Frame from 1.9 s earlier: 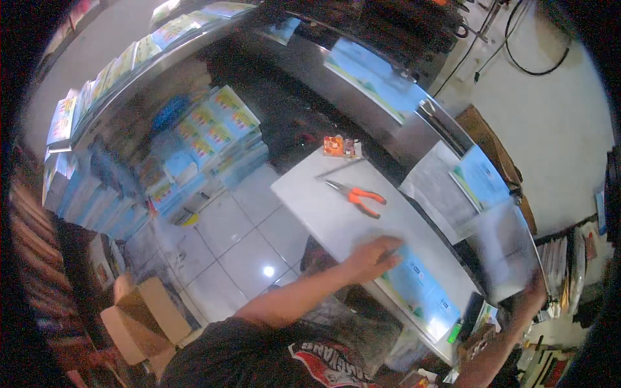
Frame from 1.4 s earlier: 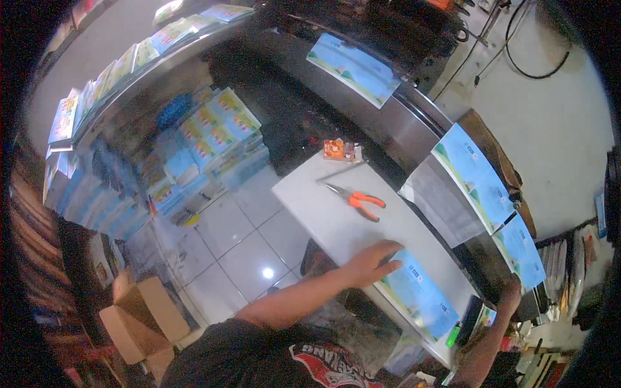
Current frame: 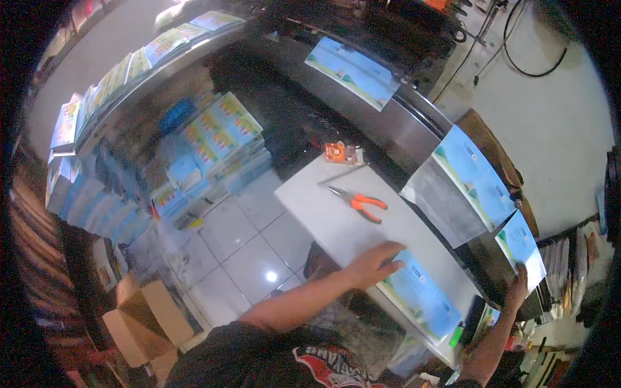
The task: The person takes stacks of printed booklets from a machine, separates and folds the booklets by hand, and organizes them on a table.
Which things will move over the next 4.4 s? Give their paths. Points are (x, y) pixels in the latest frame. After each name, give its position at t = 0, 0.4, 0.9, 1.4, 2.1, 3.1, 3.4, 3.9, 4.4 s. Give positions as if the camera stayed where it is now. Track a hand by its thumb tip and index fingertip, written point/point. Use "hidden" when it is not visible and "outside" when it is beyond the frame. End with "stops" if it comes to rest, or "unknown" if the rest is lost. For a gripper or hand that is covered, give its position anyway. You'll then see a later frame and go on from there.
blue printed booklet: (519, 248) (473, 170) (473, 170) (473, 170) (473, 170) (473, 170) (473, 170) hidden hidden
blue printed booklet: (421, 296) (421, 296) (417, 292) (569, 224) (473, 178) stops
blue printed booklet: hidden hidden hidden (422, 296) (418, 291) (524, 255) stops
blue printed booklet: hidden hidden hidden hidden hidden (420, 296) (416, 294) (494, 259) (522, 251)
right hand: (517, 277)/(523, 264) (414, 318)/(434, 289) (407, 332)/(425, 301) (558, 272)/(567, 259) (403, 330)/(421, 301) (494, 288)/(503, 273) (401, 332)/(420, 302) (520, 279)/(522, 273) (511, 284)/(517, 269)

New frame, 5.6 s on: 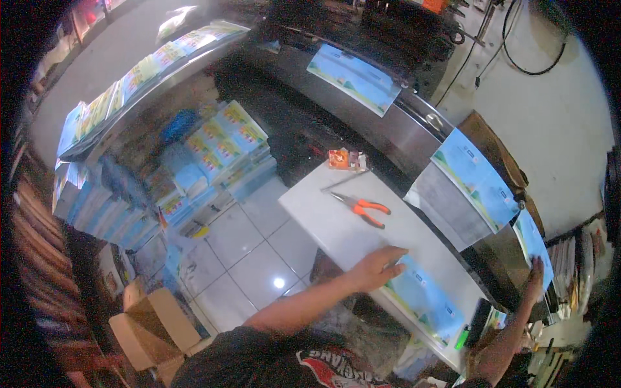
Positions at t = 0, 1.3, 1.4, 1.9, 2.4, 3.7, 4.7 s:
blue printed booklet: (534, 247) (471, 177) (471, 177) (471, 177) (471, 177) (471, 177) hidden
blue printed booklet: (425, 299) (540, 218) (527, 244) (523, 250) stops
blue printed booklet: hidden (421, 296) (421, 296) (416, 292) (429, 300) (344, 74) (344, 74)
right hand: (537, 270)/(540, 256) (548, 264)/(551, 249) (532, 267)/(533, 255) (403, 326)/(432, 294) (466, 303)/(467, 300) (443, 277)/(455, 264) (443, 278)/(456, 265)

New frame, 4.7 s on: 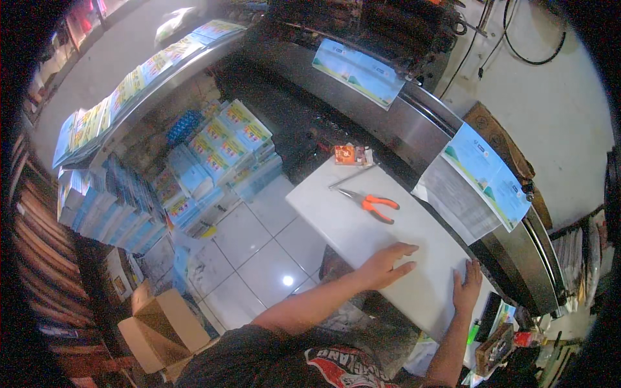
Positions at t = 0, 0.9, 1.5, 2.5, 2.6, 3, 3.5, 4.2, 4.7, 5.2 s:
blue printed booklet: (180, 266) (180, 266) (180, 266) (180, 266) (180, 266) (180, 266) (184, 277) (158, 258) (168, 184) (207, 75)
stack of blue booklets: hidden hidden hidden hidden hidden hidden hidden hidden (70, 143) (51, 120)
right hand: (456, 274)/(470, 262) (457, 274)/(469, 263) (461, 271)/(472, 261) (473, 251)/(482, 251) (468, 246)/(480, 243) (253, 278)/(242, 257) (209, 247)/(200, 233) (166, 223)/(162, 204) (208, 169)/(210, 169) (252, 45)/(261, 40)

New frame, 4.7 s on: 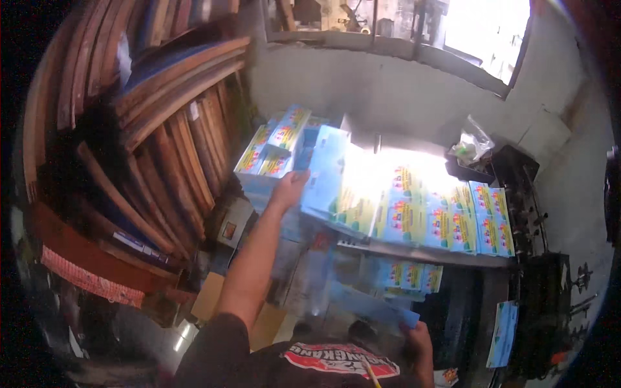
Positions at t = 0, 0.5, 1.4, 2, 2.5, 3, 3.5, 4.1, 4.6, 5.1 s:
blue printed booklet: (374, 306) (462, 286) (505, 212) (477, 212) (463, 218) (456, 217) (452, 218) hidden hidden hidden
stack of blue booklets: (325, 173) (324, 133) (389, 194) (392, 199) (401, 203) (455, 215) (453, 215) (428, 221) (428, 222) (452, 230)
left hand: (306, 173)/(302, 174) (305, 143)/(303, 155) (356, 160)/(349, 164) (382, 211)/(362, 194) (392, 214)/(378, 200) (433, 217)/(428, 208) (420, 223)/(418, 217) (391, 226)/(383, 205) (396, 222)/(388, 207) (345, 187)/(322, 177)
right hand: (402, 329)/(401, 325) (491, 310)/(498, 294) (514, 259)/(520, 255) (501, 250)/(502, 245) (493, 251)/(499, 242) (460, 232)/(459, 231) (458, 228)/(463, 221) (452, 235)/(457, 227) (453, 238)/(458, 231) (490, 254)/(494, 245)

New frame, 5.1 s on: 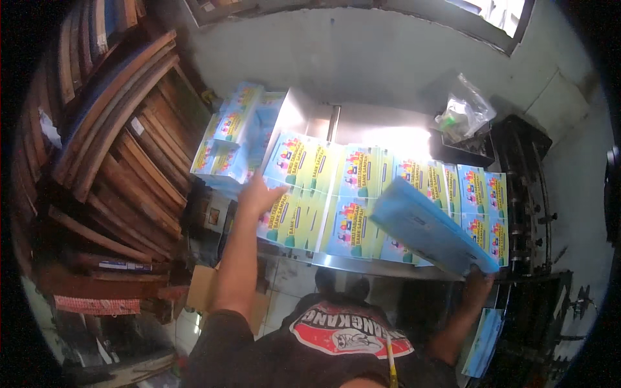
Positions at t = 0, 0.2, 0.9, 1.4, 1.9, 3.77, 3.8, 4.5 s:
stack of blue booklets: (432, 228) (450, 226) (466, 249) (463, 239) (456, 244) (378, 236) (378, 239) outside
colorful printed booklets: (296, 190) (301, 188) (379, 202) (381, 197) stops
left hand: (287, 190)/(264, 177) (305, 197)/(276, 172) (377, 205)/(355, 187) (308, 189)/(274, 167) (322, 190)/(289, 179) (314, 207)/(327, 192) (314, 210)/(332, 196) (367, 374)/(381, 364)
right hand: (475, 266)/(483, 253) (485, 272)/(493, 259) (495, 299)/(497, 292) (496, 285)/(498, 279) (487, 290)/(490, 286) (412, 251)/(435, 232) (405, 249)/(434, 230) outside

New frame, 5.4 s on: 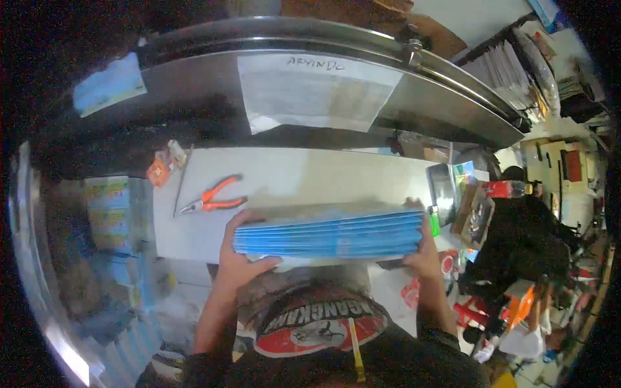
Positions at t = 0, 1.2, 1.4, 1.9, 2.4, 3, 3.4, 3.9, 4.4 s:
stack of blue booklets: (328, 236) (325, 216) (329, 223) (332, 228) (327, 221) (328, 228) stops
left hand: (279, 261)/(245, 209) (274, 243)/(250, 207) (277, 243)/(254, 211) (267, 221)/(243, 194) (272, 241)/(245, 207) (276, 249)/(254, 223) (278, 253)/(256, 228) (278, 251)/(259, 229) (276, 248)/(262, 231)
right hand: (398, 261)/(418, 201) (459, 191)/(476, 187) (394, 169)/(394, 163) (409, 259)/(412, 196) (383, 248)/(406, 201) (391, 210)/(388, 195) (370, 201)/(361, 192) (359, 210)/(353, 200) (365, 220)/(353, 203)

